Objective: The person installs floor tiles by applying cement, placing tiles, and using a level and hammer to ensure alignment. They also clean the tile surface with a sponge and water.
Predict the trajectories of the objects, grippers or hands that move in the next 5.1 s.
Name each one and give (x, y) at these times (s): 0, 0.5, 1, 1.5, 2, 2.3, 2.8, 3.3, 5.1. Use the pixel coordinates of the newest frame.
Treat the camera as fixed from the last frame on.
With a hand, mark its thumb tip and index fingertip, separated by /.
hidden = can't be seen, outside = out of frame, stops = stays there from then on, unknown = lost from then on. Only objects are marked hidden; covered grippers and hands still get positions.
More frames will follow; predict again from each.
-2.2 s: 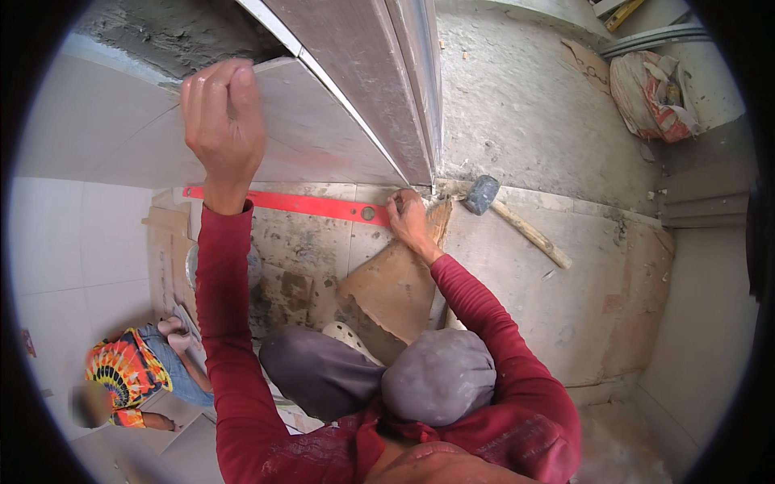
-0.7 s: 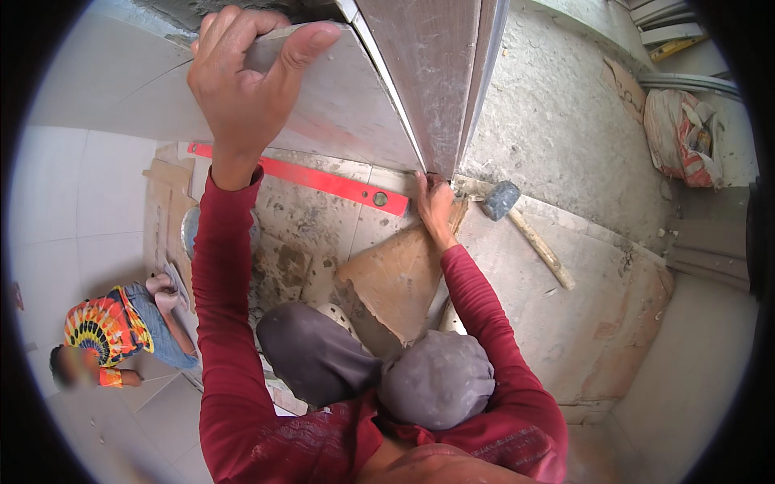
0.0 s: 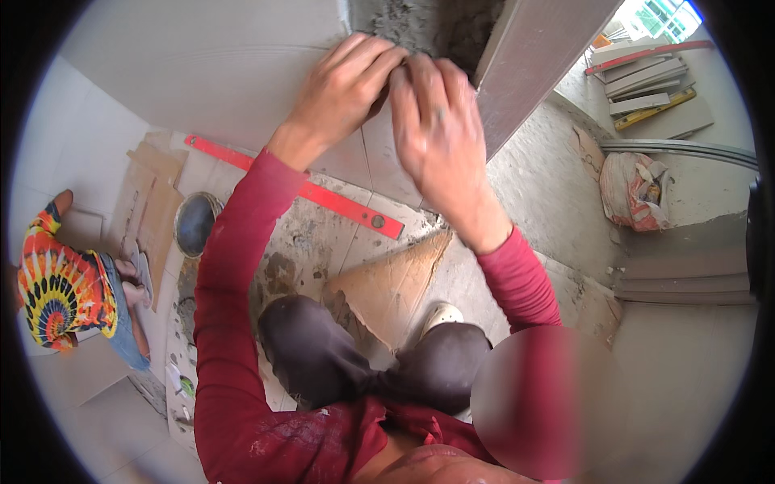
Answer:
grey cut ceramic tile: (390, 151) (384, 160) (381, 158) (380, 160) (379, 158) (375, 155) (381, 158) (383, 155) (380, 165)
left hand: (384, 74)/(401, 55) (355, 66)/(366, 49) (347, 57)/(360, 44) (345, 62)/(359, 47) (353, 64)/(362, 48) (344, 58)/(360, 51) (348, 57)/(360, 51) (356, 57)/(360, 54) (363, 85)/(357, 76)
right hand: (407, 112)/(397, 70) (379, 64)/(400, 67) (364, 66)/(396, 67) (365, 68)/(395, 66) (366, 71)/(398, 70) (366, 66)/(399, 68) (365, 64)/(402, 70) (368, 70)/(402, 68) (375, 94)/(391, 97)

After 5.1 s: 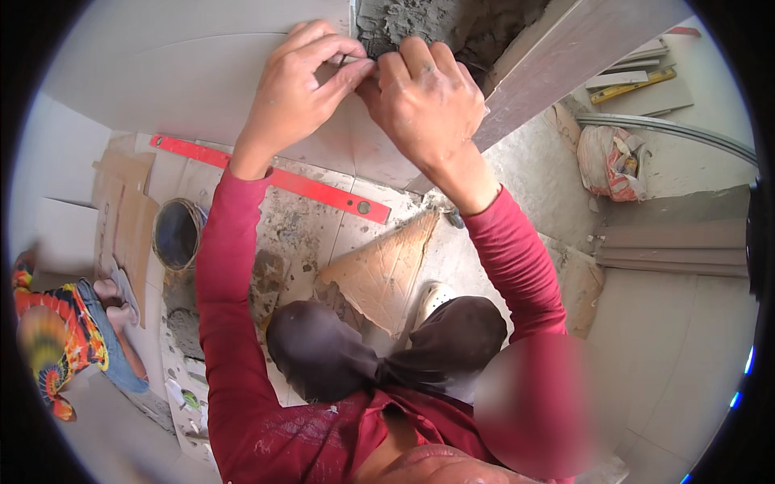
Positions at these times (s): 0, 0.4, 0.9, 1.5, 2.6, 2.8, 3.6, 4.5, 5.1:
grey cut ceramic tile: (387, 155) (391, 173) (356, 229) (361, 246) (358, 200) (363, 199) (364, 207) (359, 223) (343, 262)
small mortar trowel: hidden hidden hidden (233, 273) (186, 337) (189, 336) (174, 336) (472, 227) (405, 194)
left hand: (367, 67)/(359, 57) (327, 211)/(303, 178) (263, 267)/(252, 234) (275, 288)/(296, 285) (417, 181)/(368, 152) (427, 181)/(373, 149) (385, 189)/(363, 163) (253, 233)/(280, 192) (257, 320)/(273, 271)
right hand: (377, 77)/(397, 80) (367, 232)/(358, 180) (455, 251)/(452, 238) (478, 224)/(478, 216) (234, 308)/(238, 295) (237, 314)/(242, 302) (224, 298)/(237, 304) (478, 253)/(475, 254) (409, 217)/(403, 202)

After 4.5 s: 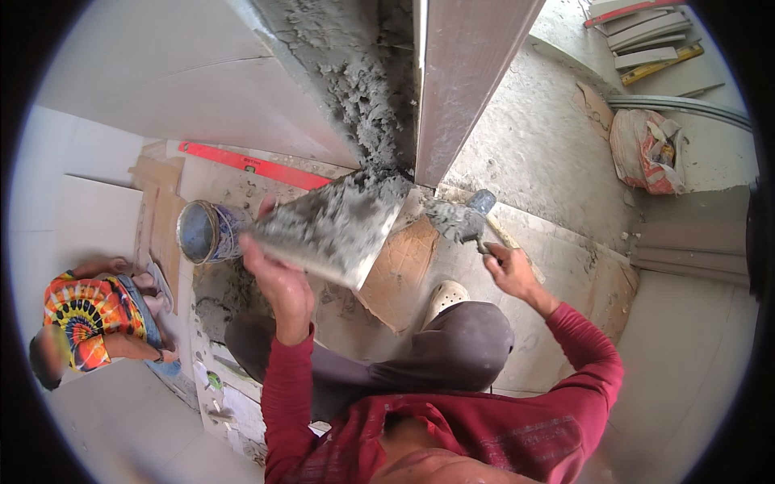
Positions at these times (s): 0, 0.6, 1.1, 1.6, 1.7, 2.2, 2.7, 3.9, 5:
grey cut ceramic tile: (337, 227) (337, 265) (338, 264) (346, 267) (346, 266) (337, 284) (343, 265) (340, 259) (340, 163)
small mortar trowel: (466, 230) (405, 198) (409, 204) (414, 197) (413, 195) (250, 275) (242, 290) stops
left hand: (232, 238)/(264, 200) (251, 315)/(270, 272) (256, 311)/(278, 270) (264, 312)/(285, 269) (264, 314)/(286, 270) (286, 307)/(299, 265) (263, 321)/(284, 272) (257, 305)/(281, 264) (303, 154)/(278, 137)
right hand: (486, 258)/(485, 258) (420, 220)/(414, 204) (419, 232)/(423, 230) (422, 218)/(426, 212) (420, 215)/(419, 208) (242, 276)/(252, 266) (436, 204)/(427, 187) (414, 202)/(415, 203) (398, 201)/(410, 196)

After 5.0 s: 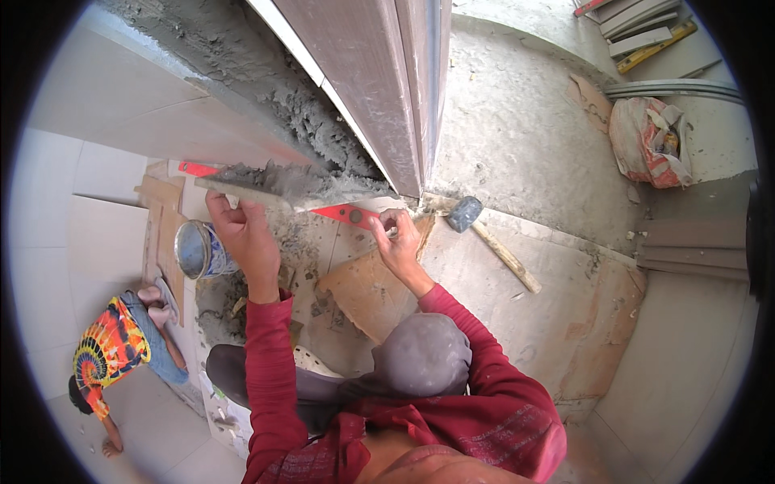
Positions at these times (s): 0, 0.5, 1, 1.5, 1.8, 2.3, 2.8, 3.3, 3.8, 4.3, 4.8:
grey cut ceramic tile: (297, 191) (307, 146) (329, 126) (345, 121) (348, 116) (361, 112) (405, 93) (401, 103) (390, 98) (376, 104) (374, 101)
left hand: (248, 192)/(227, 176) (279, 129)/(237, 125) (285, 115)/(246, 111) (294, 109)/(238, 112) (294, 108)/(240, 111) (315, 132)/(266, 126) (349, 163)/(313, 153) (346, 165)/(309, 155) (345, 164)/(305, 155) stops
right hand: (370, 221)/(382, 216) (342, 196)/(348, 180) (355, 197)/(356, 190) (376, 206)/(375, 202) (374, 204)/(374, 202) (369, 204)/(374, 203) (358, 225)/(363, 222) (351, 222)/(358, 220) (354, 210)/(360, 206) (352, 215)/(358, 211) (350, 234)/(355, 230)

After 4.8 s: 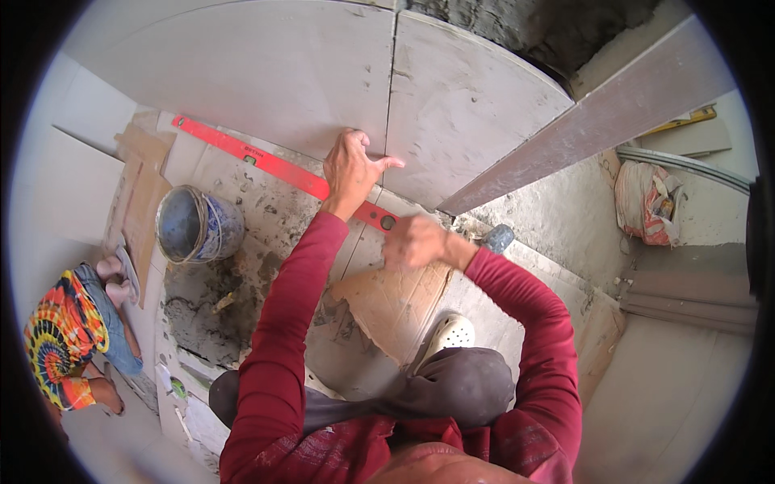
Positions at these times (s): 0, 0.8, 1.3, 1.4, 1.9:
grey cut ceramic tile: (463, 111) (480, 114) (479, 110) (470, 110) (466, 121)
left hand: (403, 164)/(362, 140) (409, 167)/(370, 143) (426, 168)/(374, 142) (416, 165)/(367, 141) (473, 94)/(465, 36)
right hand: (392, 244)/(399, 241) (378, 233)/(384, 230) (415, 202)/(435, 210) (411, 214)/(439, 223) (412, 185)/(441, 201)

